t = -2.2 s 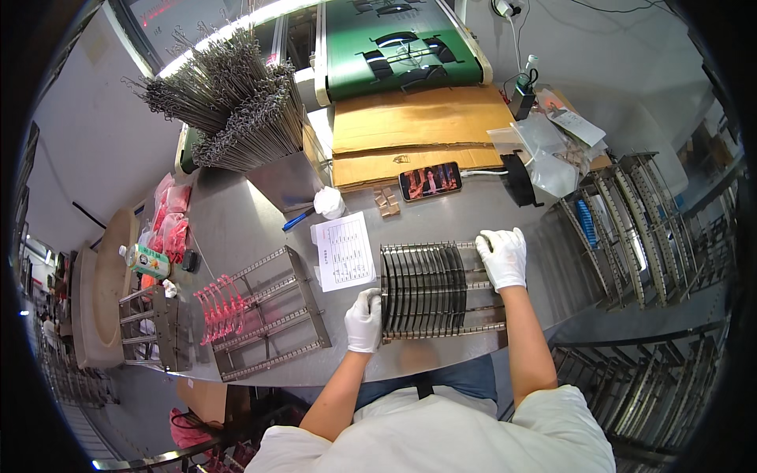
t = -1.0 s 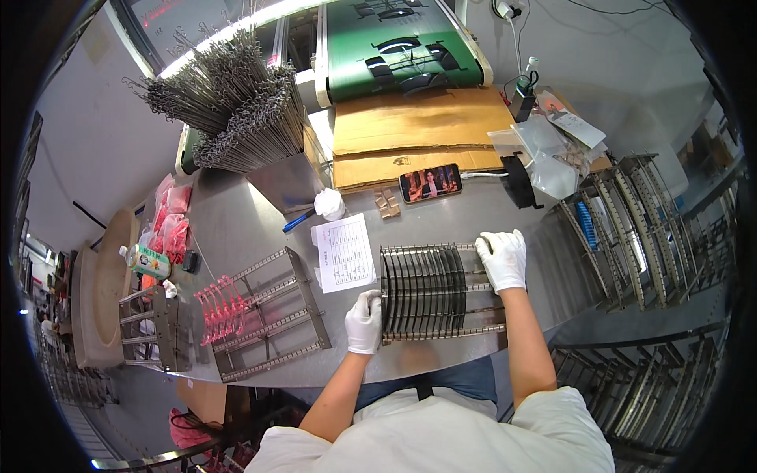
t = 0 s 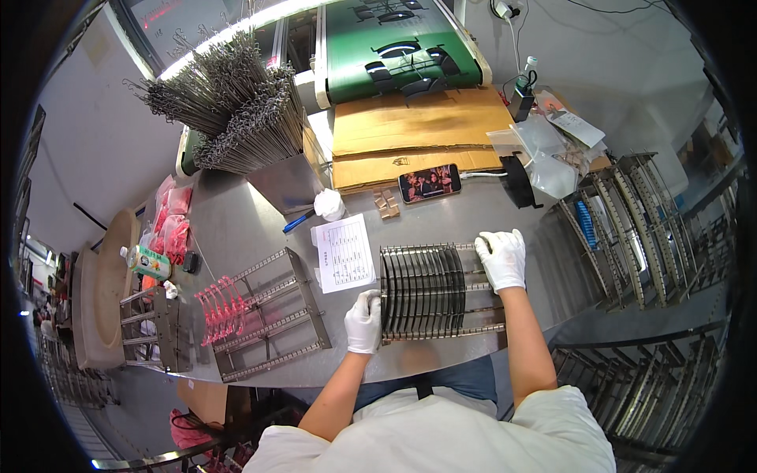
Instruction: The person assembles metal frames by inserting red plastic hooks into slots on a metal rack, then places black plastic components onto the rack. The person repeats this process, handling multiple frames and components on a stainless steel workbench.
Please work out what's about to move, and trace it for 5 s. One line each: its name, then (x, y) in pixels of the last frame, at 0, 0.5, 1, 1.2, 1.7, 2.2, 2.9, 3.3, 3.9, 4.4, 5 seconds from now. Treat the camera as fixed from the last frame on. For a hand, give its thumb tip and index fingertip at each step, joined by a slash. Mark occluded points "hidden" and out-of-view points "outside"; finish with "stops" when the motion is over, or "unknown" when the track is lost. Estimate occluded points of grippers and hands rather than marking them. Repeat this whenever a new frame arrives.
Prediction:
black cross-shaped lens sprue: (412, 67) (412, 67) (412, 67) (412, 67) (412, 67) (412, 67) (412, 67) (412, 67) (400, 78) (392, 33) (604, 429)
dark tinted visor lens: (423, 89) (423, 89) (423, 89) (423, 89) (423, 89) (423, 89) (423, 89) (423, 89) (412, 109) (412, 59) (550, 423)
dark tinted visor lens: (444, 61) (444, 61) (444, 61) (444, 61) (444, 61) (444, 61) (444, 61) (444, 61) (433, 74) (401, 6) (661, 344)
dark tinted visor lens: (399, 50) (399, 50) (399, 50) (399, 50) (399, 50) (399, 50) (399, 50) (399, 50) (391, 59) (366, 12) (581, 243)
dark tinted visor lens: (381, 77) (381, 77) (381, 77) (381, 77) (381, 77) (381, 77) (381, 77) (381, 77) (376, 92) (353, 48) hidden

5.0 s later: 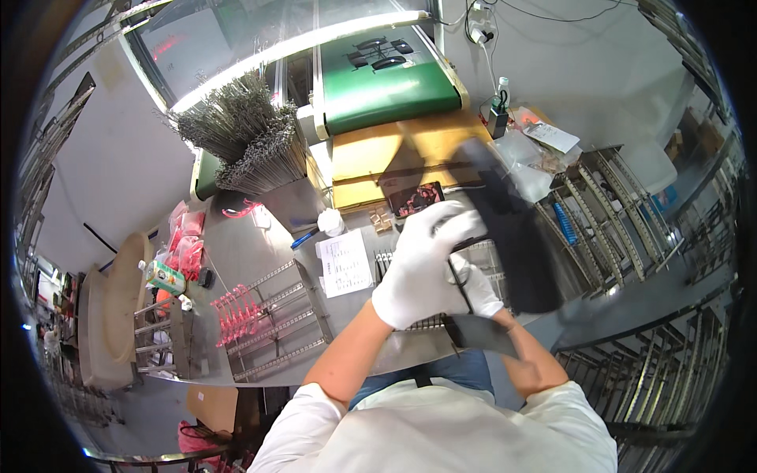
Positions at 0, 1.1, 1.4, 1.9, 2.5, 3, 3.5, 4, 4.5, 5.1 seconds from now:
black cross-shaped lens sprue: (455, 263) (293, 268) (298, 268) (361, 299) (313, 298) (326, 299) (356, 311) (317, 320) (338, 317) (352, 361)
dark tinted visor lens: (485, 335) (452, 267) (442, 281) stops
dark tinted visor lens: (515, 231) (323, 210) (330, 211) (409, 281) (457, 272) (454, 284) (453, 281) stops
dark tinted visor lens: (408, 171) (222, 215) (230, 211) (345, 210) (293, 214) (306, 221) (347, 245) (475, 259) (458, 273) (460, 275)
dark tinted visor lens: hidden (243, 342) (247, 338) (272, 295) (234, 310) (244, 310) (277, 290) (255, 271) (274, 273) (370, 312)
left hand: (451, 273)/(455, 215) (300, 292)/(270, 224) (282, 271)/(278, 224) (329, 290)/(381, 258) (288, 315)/(316, 254) (301, 317)/(333, 260) (321, 314)/(380, 295) (267, 307)/(347, 321) (303, 307)/(367, 321) (378, 368)/(366, 383)
right hand: (435, 272)/(426, 252) (446, 283)/(447, 285) (433, 286)/(454, 260) (430, 309)/(407, 282) (451, 276)/(449, 286) (443, 259)/(452, 227) (408, 286)/(412, 223) (477, 265)/(470, 290) (453, 280)/(466, 266) (410, 324)/(394, 276)

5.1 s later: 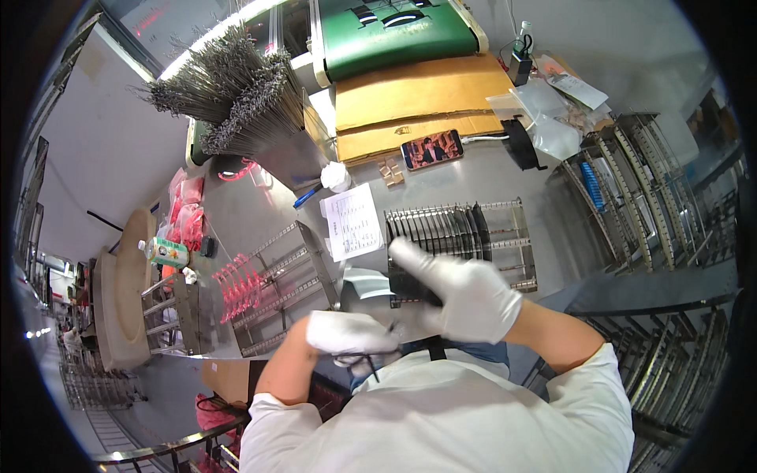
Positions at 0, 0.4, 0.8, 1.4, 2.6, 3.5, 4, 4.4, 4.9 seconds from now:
dark tinted visor lens: (384, 290) (504, 233) (494, 242) hidden (499, 239) stops
pink plastic sprue: (237, 173) (237, 173) (237, 173) (241, 168) (188, 185) (350, 174) (406, 24) outside (255, 318)
pink-rimmed clear glasses frame: hidden hidden hidden hidden (137, 203) (207, 159) (304, 12) outside (300, 303)
pink-rimmed clear glasses frame: hidden hidden hidden hidden (219, 146) (421, 171) (466, 104) (408, 73) (220, 345)
left hand: (391, 346)/(378, 359) (117, 312)/(119, 280) (172, 239)/(185, 220) (244, 188)/(241, 184) (144, 227)/(154, 215) (207, 244)/(218, 220) (148, 239)/(153, 217) (166, 237)/(182, 214) (279, 318)/(288, 316)
right hand: (430, 302)/(414, 244) (505, 235)/(492, 242) (479, 240)/(495, 217) (480, 217)/(494, 183) (520, 218)/(517, 214) (415, 202)/(408, 166) (501, 75)/(462, 79) (442, 47)/(410, 52) (320, 296)/(306, 286)

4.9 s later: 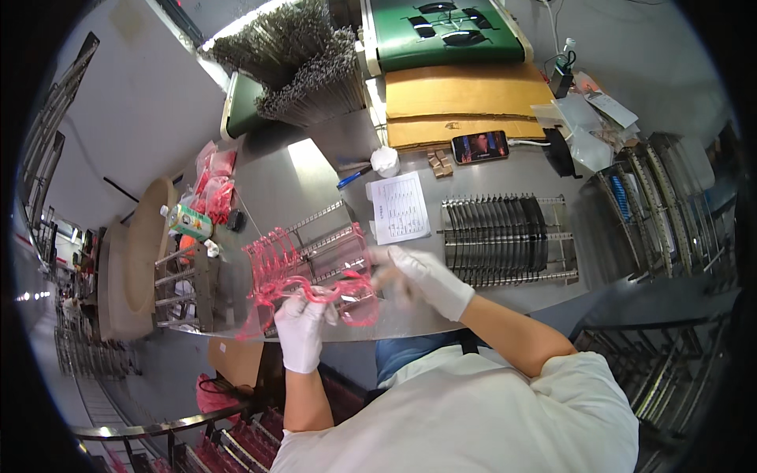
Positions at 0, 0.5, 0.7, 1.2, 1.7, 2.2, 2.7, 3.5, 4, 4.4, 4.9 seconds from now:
pink plastic sprue: (305, 290) (226, 319) (226, 318) (241, 306) (226, 288) hidden hidden hidden hidden hidden hidden
pink-rimmed clear glasses frame: (355, 278) (341, 255) (320, 252) (305, 249) stops
pink-rimmed clear glasses frame: (260, 317) (203, 331) (205, 328) (214, 302) (279, 264) (342, 242) (311, 250) stops
left hand: (329, 293)/(336, 293) (231, 326)/(251, 330) (229, 331)/(248, 335) (244, 322)/(258, 330) (225, 303)/(242, 307) (194, 259)/(180, 242) (304, 251)/(294, 217) (362, 266)/(357, 235) (416, 321)/(413, 304) (522, 441)/(525, 435) (491, 440)/(465, 444)
right hand: (379, 271)/(363, 260) (326, 249)/(326, 235) (309, 243)/(310, 234) (302, 245)/(309, 247) (287, 265)/(280, 251) (328, 233)/(328, 228) (301, 244)/(315, 246) (526, 276)/(520, 258) (573, 262)/(569, 246) (574, 248)/(574, 235) (567, 250)/(567, 241)

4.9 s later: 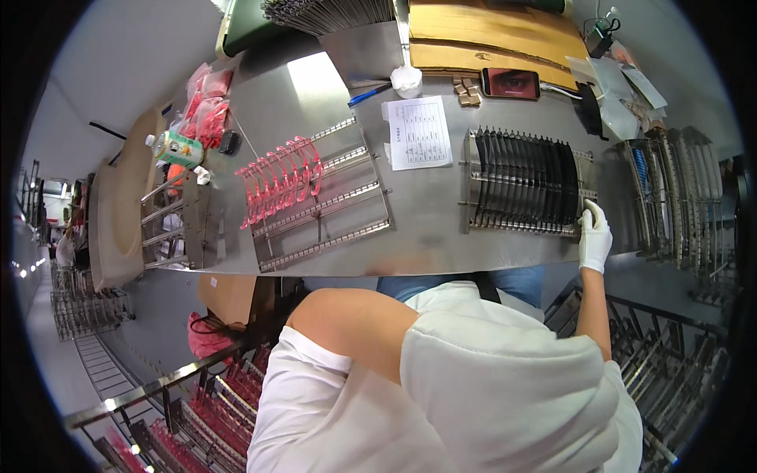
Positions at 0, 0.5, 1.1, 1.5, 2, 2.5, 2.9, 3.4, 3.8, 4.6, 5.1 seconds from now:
black cross-shaped lens sprue: outside outside outside outside outside outside outside outside outside (649, 68) (635, 70)
dark tinted visor lens: outside outside outside outside outside outside outside outside (510, 17) (672, 150) (631, 157)
dark tinted visor lens: outside outside outside outside outside outside outside outside outside (632, 34) (654, 34)
dark tinted visor lens: outside outside outside outside outside outside outside outside outside (611, 140) (528, 117)
left hand: (553, 423)/(539, 432) (460, 204)/(449, 188) (447, 202)/(440, 192) (448, 208)/(444, 203) (463, 206)/(460, 189) (468, 215)/(464, 198) (468, 211)/(460, 214) (463, 210)/(454, 219) (465, 211)/(456, 218) (575, 130)/(541, 57) (587, 109)/(576, 41)
right hand: (587, 211)/(587, 202) (586, 221)/(587, 216) (576, 222)/(576, 210) (573, 224)/(573, 214) (590, 211)/(587, 203) (596, 184)/(600, 181) (590, 185)/(593, 178) (524, 51)/(525, 34) (507, 41)/(505, 19) (610, 193)/(612, 155) (596, 185)/(591, 146)

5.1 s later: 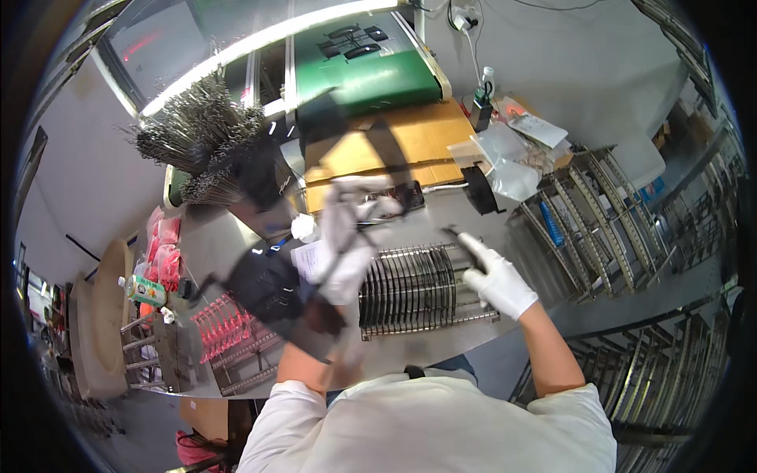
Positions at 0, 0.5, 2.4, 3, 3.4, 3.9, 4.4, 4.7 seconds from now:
black cross-shaped lens sprue: (349, 231) (302, 240) (330, 273) (346, 310) (327, 307) (374, 305) (209, 336) hidden
dark tinted visor lens: (470, 252) (465, 274) (460, 280) stops
dark tinted visor lens: (388, 160) (343, 187) (467, 283) stops
dark tinted visor lens: (272, 160) (232, 179) (315, 198) (464, 245) (474, 273) (476, 276) stops
dark tinted visor lens: (282, 302) (236, 314) (237, 286) (259, 251) (262, 244) (340, 239) (488, 237) (483, 268)
left hand: (381, 247)/(372, 182) (304, 267)/(284, 199) (294, 282)/(334, 241) (291, 293)/(368, 308) (274, 280)/(346, 303) (368, 272)/(408, 320) (226, 332)/(253, 320) (112, 314)/(116, 294)
right hand: (469, 277)/(463, 240) (461, 276)/(460, 271) (458, 280)/(472, 261) (466, 277)/(448, 269) (470, 276)/(466, 283) (454, 271)/(457, 217) (496, 259)/(485, 245) (485, 269)/(472, 283)

